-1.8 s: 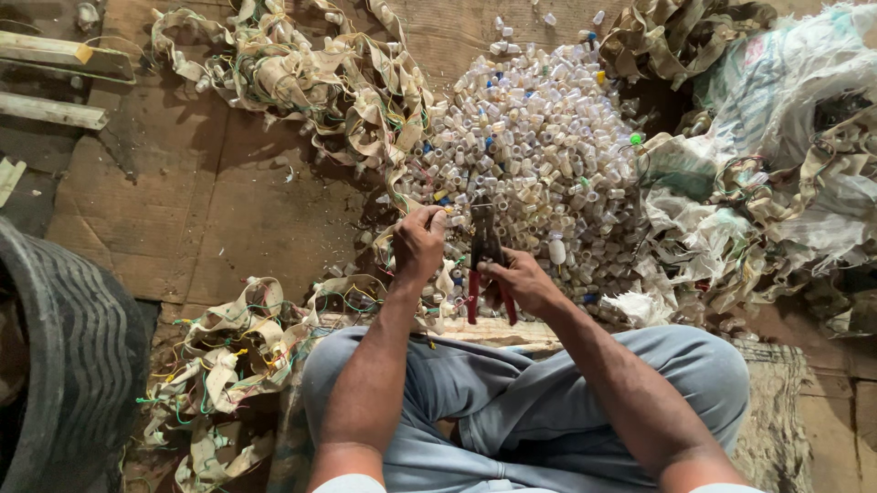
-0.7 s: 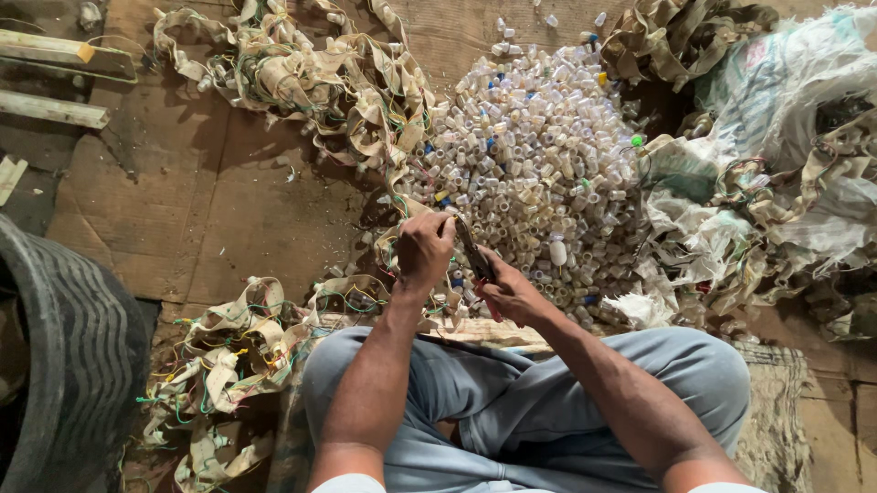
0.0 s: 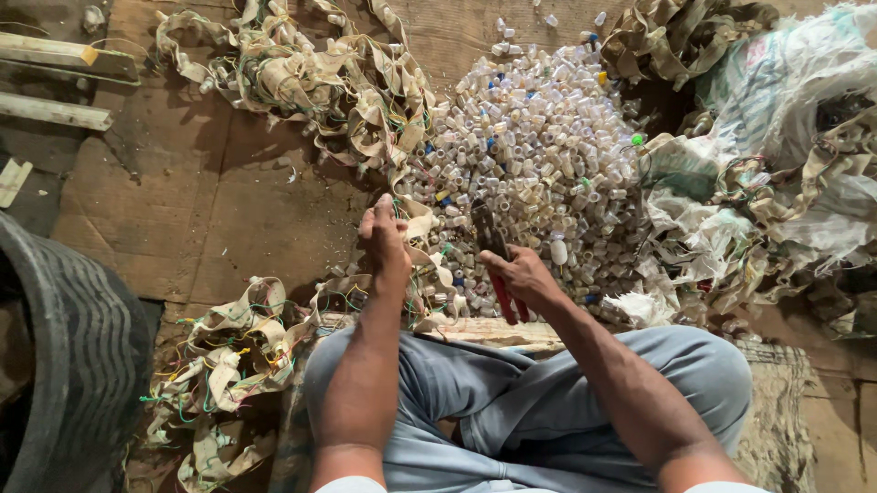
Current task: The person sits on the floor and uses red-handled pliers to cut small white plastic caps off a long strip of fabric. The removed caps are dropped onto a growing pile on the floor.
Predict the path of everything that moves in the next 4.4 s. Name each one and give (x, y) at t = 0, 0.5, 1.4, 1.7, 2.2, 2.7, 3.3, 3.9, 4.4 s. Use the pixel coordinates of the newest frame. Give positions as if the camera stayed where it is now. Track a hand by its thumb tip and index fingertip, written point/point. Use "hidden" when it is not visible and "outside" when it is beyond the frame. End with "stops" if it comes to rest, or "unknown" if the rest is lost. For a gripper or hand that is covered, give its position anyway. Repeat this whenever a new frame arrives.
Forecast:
red-handled pliers: (493, 252) (493, 239) (493, 215) (502, 211) (509, 215) (523, 220) (484, 252) (475, 256) (475, 256)
long beige fabric strip with wires and caps: (417, 226) (429, 230) (429, 209) (427, 210) (434, 222) (429, 210) stops
left hand: (389, 201)/(393, 211) (398, 205)/(391, 221) (454, 239)/(462, 227) (449, 241)/(456, 225) (480, 238)/(477, 229) (451, 222)/(456, 211) (440, 209)/(439, 205) (446, 214)/(445, 210) (445, 219)/(446, 212)
right hand: (484, 251)/(489, 269) (484, 242)/(473, 239) (476, 240)/(487, 226) (479, 236)/(491, 222) (488, 236)/(498, 223) (517, 249)/(512, 237) (484, 278)/(481, 274) (485, 288)/(478, 281) (481, 279)/(479, 282)

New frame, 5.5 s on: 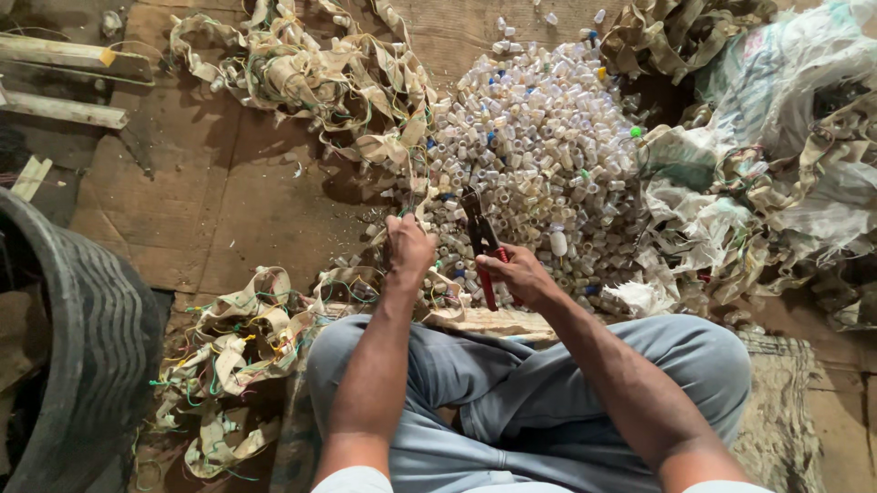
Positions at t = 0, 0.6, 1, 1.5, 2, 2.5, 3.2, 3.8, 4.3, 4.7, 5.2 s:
red-handled pliers: (484, 241) (500, 215) (492, 209) (504, 205) (485, 229) (476, 257) (474, 250) (475, 250) (490, 241) (506, 214) (504, 208)
long beige fabric strip with wires and caps: (419, 216) (455, 215) (457, 216) (444, 212) (432, 203) (425, 202) (426, 202) (427, 204) (427, 203) (438, 220) (466, 256)
left hand: (428, 234)/(418, 230) (463, 242)/(462, 236) (464, 247)/(473, 227) (472, 233)/(474, 230) (452, 216)/(451, 216) (443, 209)/(440, 210) (446, 216)/(443, 210) (447, 215)/(446, 213) (430, 214)/(427, 211) (456, 245)/(463, 244) (519, 291)/(518, 281)
right hand: (479, 256)/(477, 260) (480, 239)/(490, 219) (480, 238)/(491, 208) (488, 226)/(498, 207) (487, 249)/(489, 225) (481, 278)/(471, 248) (487, 275)/(480, 244) (471, 277)/(484, 289) (487, 254)/(492, 269) (491, 234)/(495, 225) (488, 234)/(495, 215)

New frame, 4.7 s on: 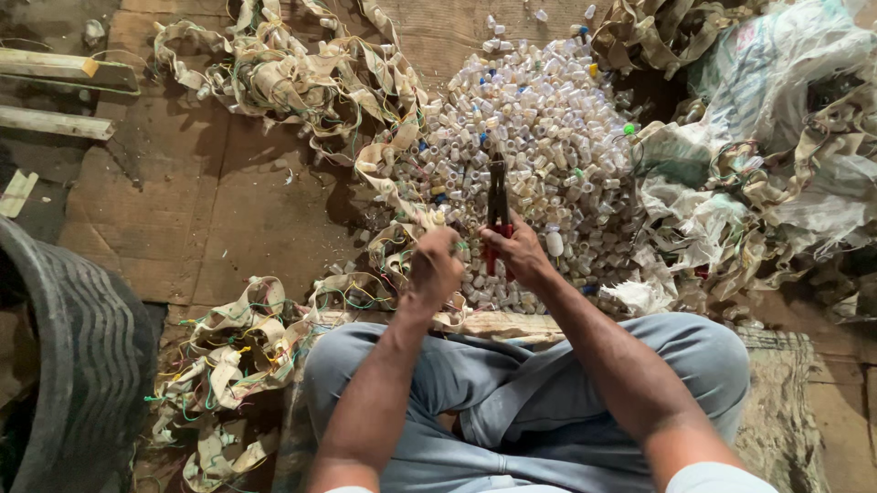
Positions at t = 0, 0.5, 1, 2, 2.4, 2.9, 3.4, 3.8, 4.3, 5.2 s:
red-handled pliers: (499, 211) (496, 205) (492, 204) (500, 208) (482, 239) (479, 249) (482, 249) (491, 247) (504, 240) (513, 208)
long beige fabric strip with wires and caps: (430, 219) (459, 254) (449, 230) (426, 216) (412, 206) (414, 207) (417, 209) (413, 206) (430, 215) (453, 206)
left hand: (449, 244)/(457, 242) (513, 288)/(512, 278) (465, 250)/(463, 235) (463, 224)/(468, 223) (444, 209)/(442, 203) (451, 215)/(449, 207) (456, 219)/(455, 208) (441, 207)/(440, 204) (425, 210)/(431, 211) (480, 246)/(472, 214)
right hand: (484, 231)/(487, 222) (481, 232)/(488, 212) (475, 232)/(481, 211) (482, 223)/(489, 220) (484, 261)/(481, 253) (493, 277)/(484, 251) (471, 273)/(488, 275) (481, 254)/(485, 278) (498, 246)/(500, 263) (488, 231)/(495, 203)

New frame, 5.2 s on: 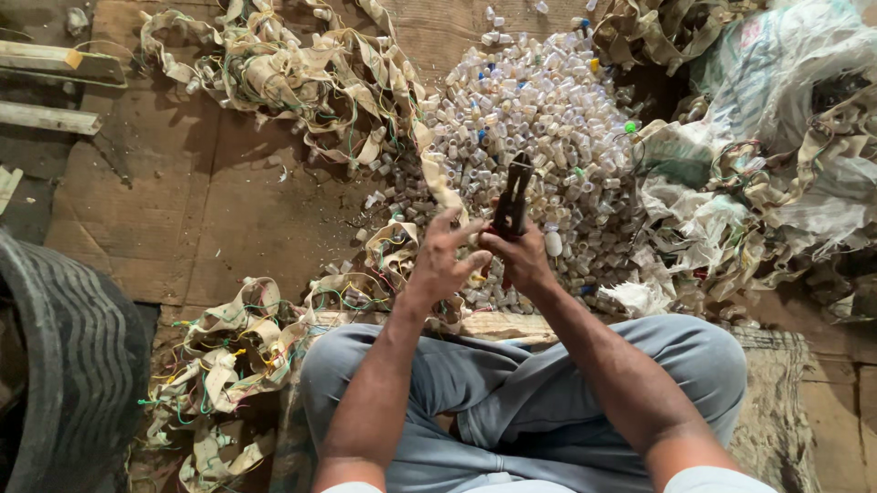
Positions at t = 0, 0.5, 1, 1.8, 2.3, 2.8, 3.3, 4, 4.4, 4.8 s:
red-handled pliers: (511, 214) (527, 210) (494, 243) (500, 254) (479, 240) (465, 251) (465, 250) (504, 242) (509, 209) (523, 197)
long beige fabric strip with wires and caps: (452, 211) (434, 203) (423, 209) (419, 208) (417, 200) (412, 201) (413, 201) (413, 200) (420, 215) (416, 217)
left hand: (478, 251)/(471, 219) (463, 249)/(468, 228) (453, 220)/(454, 219) (433, 214)/(438, 209) (426, 209)/(423, 201) (432, 209)/(427, 204) (432, 208)/(430, 205) (426, 208)/(431, 209) (465, 233)/(469, 233) (463, 229)/(468, 236)
right hand: (487, 236)/(493, 208) (499, 223)/(506, 212) (488, 249)/(486, 249) (491, 262)/(486, 258) (480, 273)/(476, 265) (482, 285)/(470, 273) (472, 277)/(472, 273) (496, 241)/(488, 259) (485, 238)/(490, 224) (494, 231)/(505, 213)

